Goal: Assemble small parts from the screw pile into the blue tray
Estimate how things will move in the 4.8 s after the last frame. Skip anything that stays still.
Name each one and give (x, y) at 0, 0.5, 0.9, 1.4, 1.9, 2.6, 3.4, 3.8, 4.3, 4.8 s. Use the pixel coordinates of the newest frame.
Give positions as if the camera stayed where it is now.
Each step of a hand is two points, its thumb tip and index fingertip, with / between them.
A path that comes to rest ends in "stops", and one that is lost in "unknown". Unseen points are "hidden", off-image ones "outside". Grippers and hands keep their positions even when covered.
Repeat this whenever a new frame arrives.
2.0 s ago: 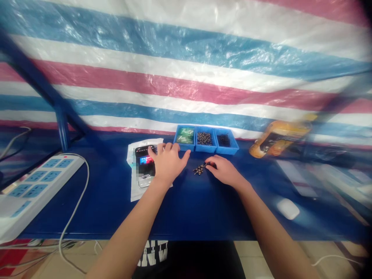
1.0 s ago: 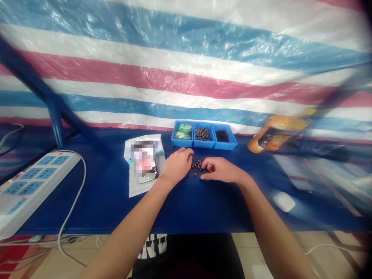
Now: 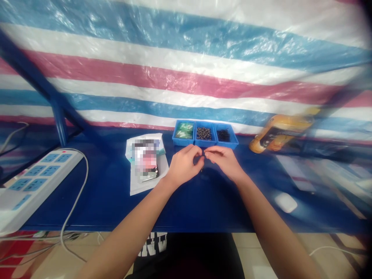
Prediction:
left hand: (201, 158)/(202, 157) (204, 156)/(203, 155) (203, 156)/(205, 156) (195, 149)/(196, 150) (196, 161)/(195, 161) (198, 159)/(195, 160) (202, 153)/(202, 160) (202, 150)/(201, 159) (196, 143)/(197, 154) (197, 154)/(196, 158)
right hand: (206, 155)/(204, 153) (206, 154)/(203, 153) (206, 154)/(205, 157) (213, 144)/(212, 141) (201, 171)/(200, 162) (206, 164)/(206, 166) (205, 156)/(203, 153) (204, 155)/(203, 153) (207, 149)/(208, 156) (199, 167)/(201, 164)

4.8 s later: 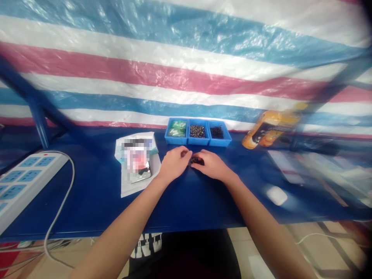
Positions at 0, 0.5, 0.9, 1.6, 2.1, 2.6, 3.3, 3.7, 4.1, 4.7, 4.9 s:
left hand: (191, 152)/(190, 156) (191, 158)/(191, 158) (191, 154)/(192, 154) (193, 154)/(196, 156) (195, 157)/(197, 159) (191, 157)/(193, 159) (195, 151)/(195, 157) (195, 152)/(195, 157) (192, 148)/(191, 159) (192, 153)/(191, 149) (194, 160)/(193, 155)
right hand: (193, 165)/(195, 162) (196, 161)/(196, 162) (196, 158)/(195, 158) (199, 155)/(196, 156) (197, 159)/(198, 158) (198, 157)/(194, 156) (198, 152)/(201, 159) (198, 153)/(196, 153) (197, 153)/(197, 155) (200, 154)/(201, 150) (200, 162)/(201, 164)

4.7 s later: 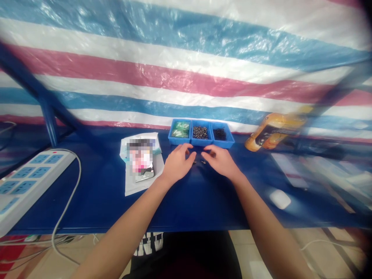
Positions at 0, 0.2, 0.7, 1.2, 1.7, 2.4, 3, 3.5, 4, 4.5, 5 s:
left hand: (194, 154)/(194, 150) (196, 161)/(196, 156) (194, 162)/(195, 164) (193, 161)/(195, 163) (193, 160)/(196, 162) (192, 163)/(195, 164) (192, 162)/(193, 164) (192, 161)/(193, 163) (191, 158)/(195, 156) (190, 154)/(195, 153) (197, 153)/(197, 147)
right hand: (203, 155)/(204, 151) (202, 163)/(203, 165) (204, 160)/(203, 162) (206, 154)/(201, 154) (205, 148)/(209, 158) (213, 141)/(210, 144) (196, 166)/(200, 169) (202, 161)/(196, 163) (205, 150)/(208, 160) (204, 150)/(205, 156) (200, 156)/(196, 152)

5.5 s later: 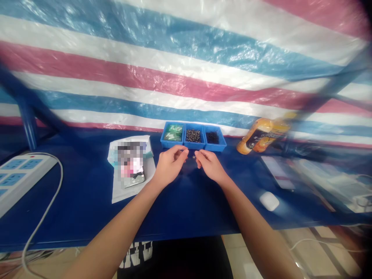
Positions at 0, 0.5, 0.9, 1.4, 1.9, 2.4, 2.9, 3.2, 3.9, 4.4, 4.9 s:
left hand: (188, 152)/(188, 152) (186, 173)/(183, 168) (181, 168)/(182, 172) (183, 164)/(183, 163) (190, 160)/(189, 161) (191, 160)/(191, 158) (186, 163)/(184, 161) (182, 170)/(180, 170) (184, 166)/(185, 166) (186, 162)/(189, 160) (187, 161)/(190, 153)
right hand: (196, 151)/(196, 160) (192, 159)/(189, 154) (187, 167)/(184, 164) (189, 164)/(182, 162) (191, 161)/(191, 164) (191, 157)/(193, 165) (200, 150)/(200, 144) (196, 152)/(195, 152) (190, 163)/(187, 166) (190, 160)/(189, 163) (190, 158)/(189, 161)

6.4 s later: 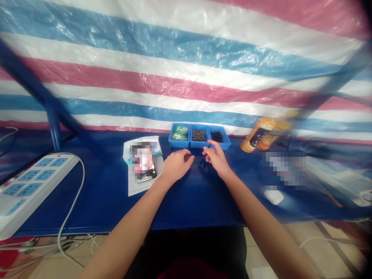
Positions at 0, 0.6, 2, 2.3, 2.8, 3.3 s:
blue tray for black and brass parts: (199, 136) (199, 136) (198, 145) (199, 143) (200, 146) (201, 148)
left hand: (193, 157)/(192, 156) (190, 149)/(184, 143) (192, 147)/(188, 140) (192, 141)/(189, 137) (189, 140)/(189, 141) (188, 141)/(189, 140)
right hand: (206, 147)/(207, 141) (199, 148)/(200, 144) (210, 138)/(203, 143) (211, 137)/(199, 139) unknown

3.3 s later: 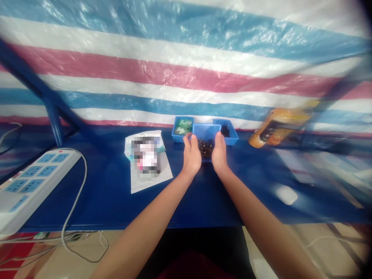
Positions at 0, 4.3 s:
left hand: (192, 135)/(193, 134) (190, 143)/(198, 142)
right hand: (221, 134)/(213, 130) (227, 145)/(216, 141)

